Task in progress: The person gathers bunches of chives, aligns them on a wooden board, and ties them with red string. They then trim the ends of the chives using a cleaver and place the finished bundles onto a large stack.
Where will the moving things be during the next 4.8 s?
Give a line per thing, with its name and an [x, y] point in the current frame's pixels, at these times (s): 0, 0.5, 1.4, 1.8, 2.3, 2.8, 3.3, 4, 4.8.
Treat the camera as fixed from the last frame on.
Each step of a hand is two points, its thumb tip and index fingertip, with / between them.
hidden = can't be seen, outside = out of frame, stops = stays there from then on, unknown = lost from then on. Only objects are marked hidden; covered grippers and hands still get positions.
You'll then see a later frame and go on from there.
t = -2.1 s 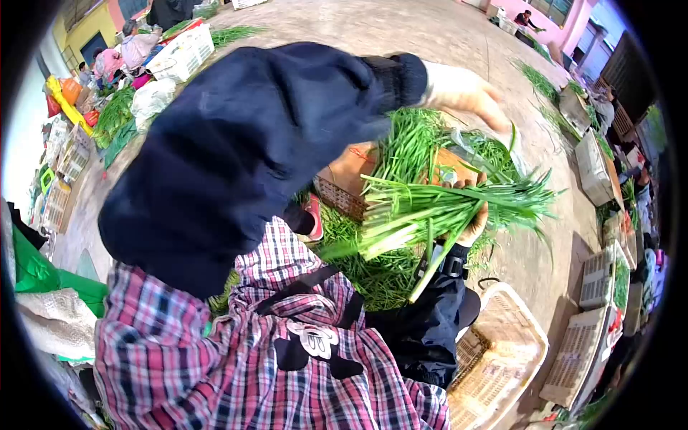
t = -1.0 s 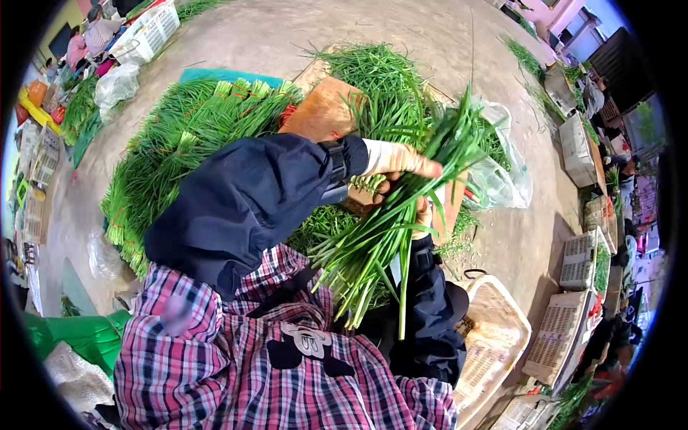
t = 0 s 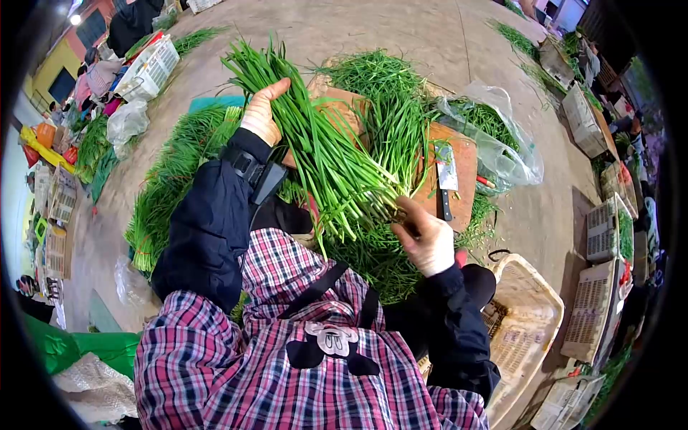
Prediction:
bunch of green chives: [314, 145] [295, 134] [292, 141] [292, 145] [292, 145] [299, 150] [290, 147] [288, 148] [294, 141]
left hand: [288, 80]/[293, 83] [259, 70]/[263, 72] [250, 92]/[258, 94] [233, 96]/[246, 97] [252, 95]/[263, 96] [255, 95]/[267, 95] [234, 95]/[247, 91] [236, 92]/[247, 85] [230, 94]/[239, 87]
right hand: [396, 229]/[403, 203] [415, 262]/[419, 252] [356, 189]/[361, 186] [406, 248]/[408, 237] [352, 182]/[363, 173] [359, 220]/[365, 211] [389, 211]/[397, 188] [405, 258]/[409, 249] [421, 238]/[414, 232]

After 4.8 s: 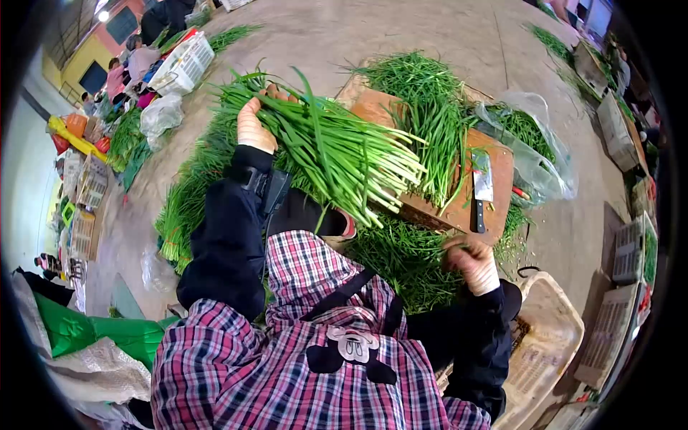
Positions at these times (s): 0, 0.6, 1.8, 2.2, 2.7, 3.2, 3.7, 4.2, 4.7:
bunch of green chives: [328, 145] [329, 133] [329, 149] [365, 143] [483, 194] [487, 234] [429, 101] [423, 129] [436, 125]
left hand: [262, 95]/[272, 88] [257, 99]/[269, 92] [250, 96]/[265, 99] [339, 50]/[363, 47] [548, 149]/[536, 146] [410, 163]/[416, 157] [426, 133]/[413, 123] [416, 148]/[407, 146] [428, 142]/[412, 145]
right hand: [452, 253]/[446, 246] [382, 205]/[388, 198] [463, 239]/[480, 204] [419, 221]/[432, 143] [502, 193]/[485, 169] [521, 231]/[506, 201] [437, 94]/[432, 99] [439, 114]/[452, 116] [422, 174]/[442, 159]

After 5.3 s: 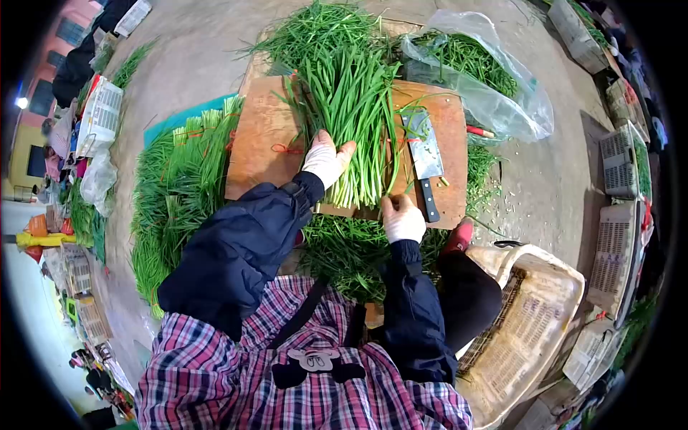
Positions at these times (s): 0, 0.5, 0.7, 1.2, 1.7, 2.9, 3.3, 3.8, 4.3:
red string: [285, 149] [285, 149] [285, 149] [285, 149] [293, 143] [303, 154] [301, 161] stops
left hand: [353, 144]/[319, 130] [351, 143]/[316, 132] [358, 153]/[320, 130] [348, 152]/[313, 130] [287, 159]/[286, 150] [288, 148]/[290, 152] [285, 156]/[288, 159] [292, 157]/[294, 158] [294, 157]/[294, 158]
right hand: [386, 200]/[395, 200] [376, 164]/[383, 166] [364, 167]/[366, 165] [401, 142]/[400, 136] [399, 182]/[404, 178] [395, 183]/[402, 177] [406, 177]/[410, 174] [396, 178]/[400, 172] [400, 163]/[397, 161]

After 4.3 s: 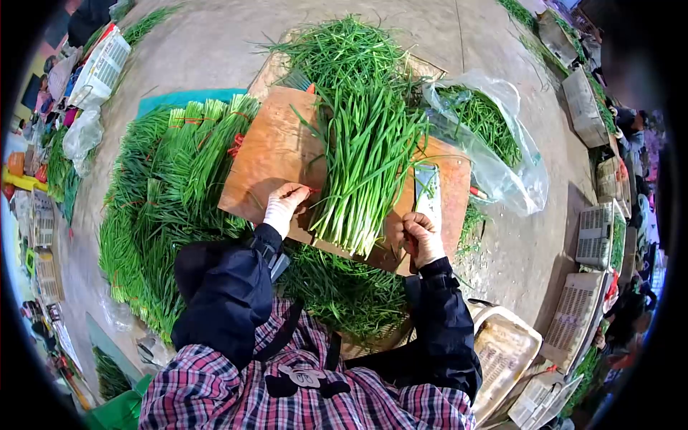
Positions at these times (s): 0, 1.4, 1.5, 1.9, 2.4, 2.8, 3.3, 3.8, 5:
bunch of green chives: [363, 167] [360, 149] [358, 147] [348, 147] [349, 147] [349, 147] [349, 147] [349, 146] [358, 144]
red string: [313, 192] [326, 172] [321, 175] [310, 175] [313, 175] [310, 174] [308, 174] [312, 173] [319, 181]
left hand: [305, 189]/[305, 189] [317, 173]/[319, 170] [313, 175]/[316, 171] [303, 164]/[306, 163] [302, 165]/[302, 163] [302, 167]/[302, 164] [293, 163]/[301, 164] [306, 173]/[309, 158] [311, 175]/[312, 171]
right hand: [410, 222]/[407, 220] [323, 186]/[322, 189] [324, 191]/[324, 196] [314, 188]/[319, 187] [317, 189]/[320, 188] [315, 189]/[320, 185] [315, 189]/[320, 185] [314, 183]/[319, 182] [324, 182]/[326, 170]

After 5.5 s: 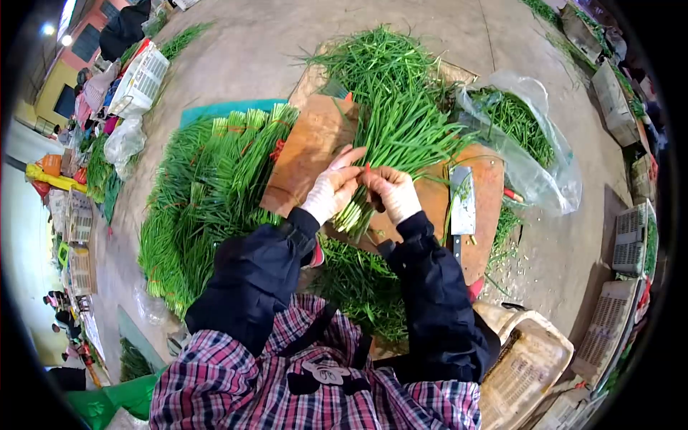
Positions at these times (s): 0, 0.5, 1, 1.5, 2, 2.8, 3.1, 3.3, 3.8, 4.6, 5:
bunch of green chives: [396, 145] [394, 151] [395, 148] [401, 161] [396, 151] [409, 106] [403, 96] [398, 103] [340, 162] [318, 160] [371, 148]
red string: [367, 170] [383, 194] [380, 196] [393, 208] [380, 202] [392, 199] [397, 198] [401, 197] [384, 197] hidden hidden
left hand: [354, 180]/[365, 170] [370, 191]/[377, 167] [381, 196]/[393, 168] [380, 195]/[384, 170] [383, 152]/[386, 160] [384, 182]/[388, 158] [374, 162]/[386, 162] [386, 160]/[396, 151] [303, 178]/[304, 182] [322, 174]/[347, 173] [345, 156]/[360, 164]
right hand: [367, 175]/[364, 183] [392, 176]/[390, 185] [386, 174]/[382, 182] [419, 195]/[416, 204] [397, 167]/[402, 175] [421, 171]/[425, 158] [418, 162]/[426, 151] [414, 156]/[417, 146] [400, 182]/[401, 177] [353, 229]/[356, 225] [323, 224]/[325, 218]

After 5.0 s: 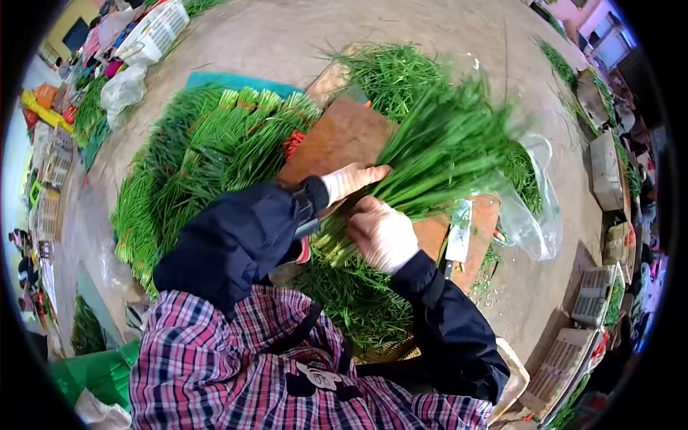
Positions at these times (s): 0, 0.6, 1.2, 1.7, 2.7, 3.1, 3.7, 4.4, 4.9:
bunch of green chives: [419, 172] [426, 201] [427, 210] [417, 207] [374, 180] [394, 206] [389, 198] [383, 191] [383, 195]
red string: hidden hidden [371, 222] [360, 225] [386, 226] [413, 235] [445, 236] [447, 213] [429, 210]
black-handled cleaver: [458, 235] [458, 235] [458, 235] [458, 235] [458, 235] [458, 235] [465, 234] [451, 256] [435, 253]
left hand: [388, 171]/[390, 180] [356, 238]/[360, 195] [349, 229]/[353, 188] [355, 231]/[356, 186] [375, 218]/[372, 213] [397, 245]/[406, 212] [398, 258]/[433, 228] [405, 244]/[424, 216] [407, 246]/[421, 219]
right hand: [356, 231]/[358, 226] [367, 205]/[370, 203] [376, 228]/[375, 236] [361, 245]/[356, 248] [408, 207]/[412, 187] [415, 295]/[418, 294] [443, 266]/[462, 253] [421, 294]/[442, 279] [407, 295]/[429, 278]

